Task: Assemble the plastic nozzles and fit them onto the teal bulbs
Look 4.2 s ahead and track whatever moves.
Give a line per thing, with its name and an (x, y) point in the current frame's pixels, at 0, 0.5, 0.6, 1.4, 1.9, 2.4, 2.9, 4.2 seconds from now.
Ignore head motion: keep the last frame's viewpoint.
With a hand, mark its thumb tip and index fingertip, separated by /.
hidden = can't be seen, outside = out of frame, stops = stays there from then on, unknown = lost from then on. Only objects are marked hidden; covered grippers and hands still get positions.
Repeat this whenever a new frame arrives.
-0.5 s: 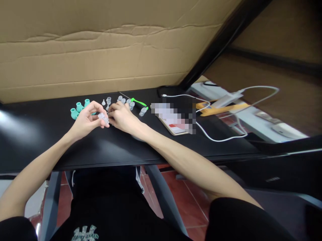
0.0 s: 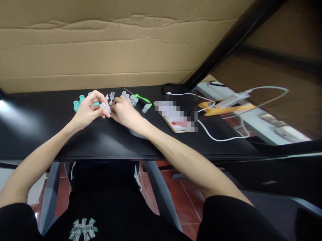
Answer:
left hand: (114, 111)/(101, 104) (115, 115)/(99, 106) (116, 116)/(100, 107) (116, 118)/(101, 108) (116, 118)/(100, 108) (114, 117)/(104, 107) (110, 113)/(106, 108) (113, 122)/(108, 114)
right hand: (111, 110)/(111, 115) (110, 106)/(111, 108) (110, 107)/(110, 110) (110, 109)/(111, 111) (110, 109)/(110, 111) (107, 118)/(106, 109) (110, 114)/(109, 110) (110, 116)/(109, 116)

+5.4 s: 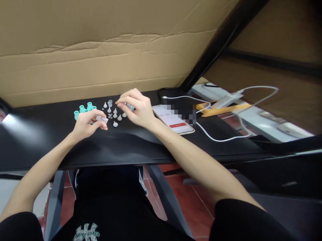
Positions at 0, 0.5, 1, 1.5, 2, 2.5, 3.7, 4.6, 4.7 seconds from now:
clear plastic nozzle body: (102, 120) (111, 133) (110, 134) (105, 137) stops
clear plastic nozzle body: (144, 112) (144, 112) (142, 113) (118, 116) (106, 116) (100, 116) (104, 116) stops
left hand: (106, 121)/(105, 120) (115, 137)/(112, 135) (114, 139)/(111, 138) (113, 139)/(114, 131) (109, 119)/(108, 116) (106, 115)/(104, 113) (108, 117)/(105, 116) stops
right hand: (118, 105)/(115, 106) (140, 102)/(140, 103) (147, 113)/(143, 114) (120, 119)/(119, 115) (107, 122)/(108, 117) (112, 115)/(113, 117) (112, 108)/(111, 110) (110, 114)/(108, 117) (110, 115)/(108, 118)

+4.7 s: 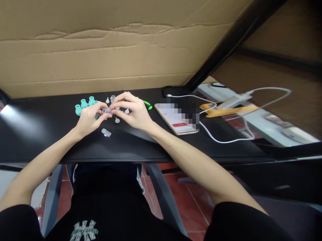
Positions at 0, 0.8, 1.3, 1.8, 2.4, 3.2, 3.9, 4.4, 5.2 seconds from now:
clear plastic nozzle body: (107, 111) (110, 115) (111, 119) (111, 116) (110, 118) (117, 104) (120, 128) (116, 129) (116, 130)
left hand: (111, 114)/(107, 112) (109, 118)/(110, 114) (113, 124)/(112, 117) (110, 118)/(109, 116) (113, 121)/(111, 115) (109, 112)/(109, 114) (109, 137)/(108, 135) (109, 136)/(108, 135) (108, 124)/(99, 127)
right hand: (112, 110)/(109, 113) (108, 122)/(107, 114) (113, 122)/(107, 117) (110, 122)/(107, 114) (114, 122)/(108, 120) (120, 103)/(116, 102) (119, 129)/(120, 131) (115, 130)/(113, 130) (120, 108)/(118, 111)

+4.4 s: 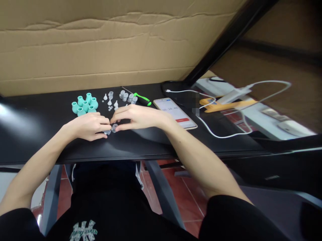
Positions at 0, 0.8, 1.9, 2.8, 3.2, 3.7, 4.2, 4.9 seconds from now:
clear plastic nozzle body: (134, 100) (134, 100) (134, 100) (133, 100) (105, 108) (103, 102) (103, 105) (105, 109)
left hand: (107, 134)/(106, 133) (107, 122)/(96, 126) (106, 121)/(95, 125) (106, 120)/(96, 123) (109, 112)/(113, 102) (101, 105)/(106, 103) (102, 107)/(106, 103) (107, 112)/(107, 110)
right hand: (114, 128)/(111, 128) (117, 105)/(116, 108) (134, 92)/(130, 94) (135, 97)/(132, 98) (109, 102)/(111, 103) (110, 108)/(109, 110) (110, 103)/(109, 106) (108, 109)/(108, 111)

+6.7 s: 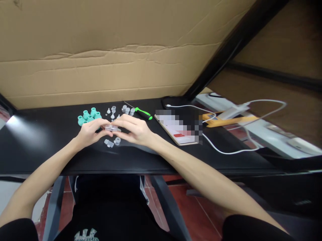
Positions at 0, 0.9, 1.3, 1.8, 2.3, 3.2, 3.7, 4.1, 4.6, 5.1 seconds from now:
clear plastic nozzle body: (112, 128) (122, 127) (127, 136) stops
clear plastic nozzle body: (132, 112) (132, 112) (132, 112) (132, 112) (133, 112) (130, 108) (109, 116) (104, 114) (105, 116) (108, 121)
left hand: (114, 134)/(110, 127) (112, 130)/(114, 127) (112, 136)/(112, 135) (108, 133)/(110, 132) (108, 132)/(108, 132) (108, 126)/(110, 124) (109, 121)/(108, 111) (105, 118)/(106, 113) (106, 118)/(105, 115) (112, 124)/(108, 121)
right hand: (113, 133)/(108, 128) (123, 127)/(118, 128) (133, 136)/(119, 137) (125, 114)/(121, 114) (128, 110)/(124, 112) (131, 107)/(133, 107) (106, 117)/(107, 114) (117, 121)/(117, 124) (116, 118)/(114, 120) (113, 121)/(116, 124)

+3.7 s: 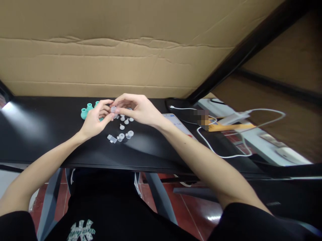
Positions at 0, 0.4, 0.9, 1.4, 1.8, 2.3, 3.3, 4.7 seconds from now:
clear plastic nozzle body: (114, 110) (110, 108) (110, 109) (113, 115) (114, 117) (115, 117) (116, 118) (116, 121)
left hand: (114, 115)/(114, 105) (110, 111)/(111, 107) (111, 112)/(110, 109) (117, 118)/(113, 116) (118, 121)/(116, 117) (117, 120)/(116, 118) (116, 120)/(119, 115) (117, 124)/(122, 121)
right hand: (112, 111)/(112, 108) (119, 117)/(119, 120) (119, 113)/(117, 116) (119, 116)/(120, 119) (119, 118)/(120, 121) (119, 117)/(119, 120) (118, 125)/(116, 114) (126, 107)/(122, 108)

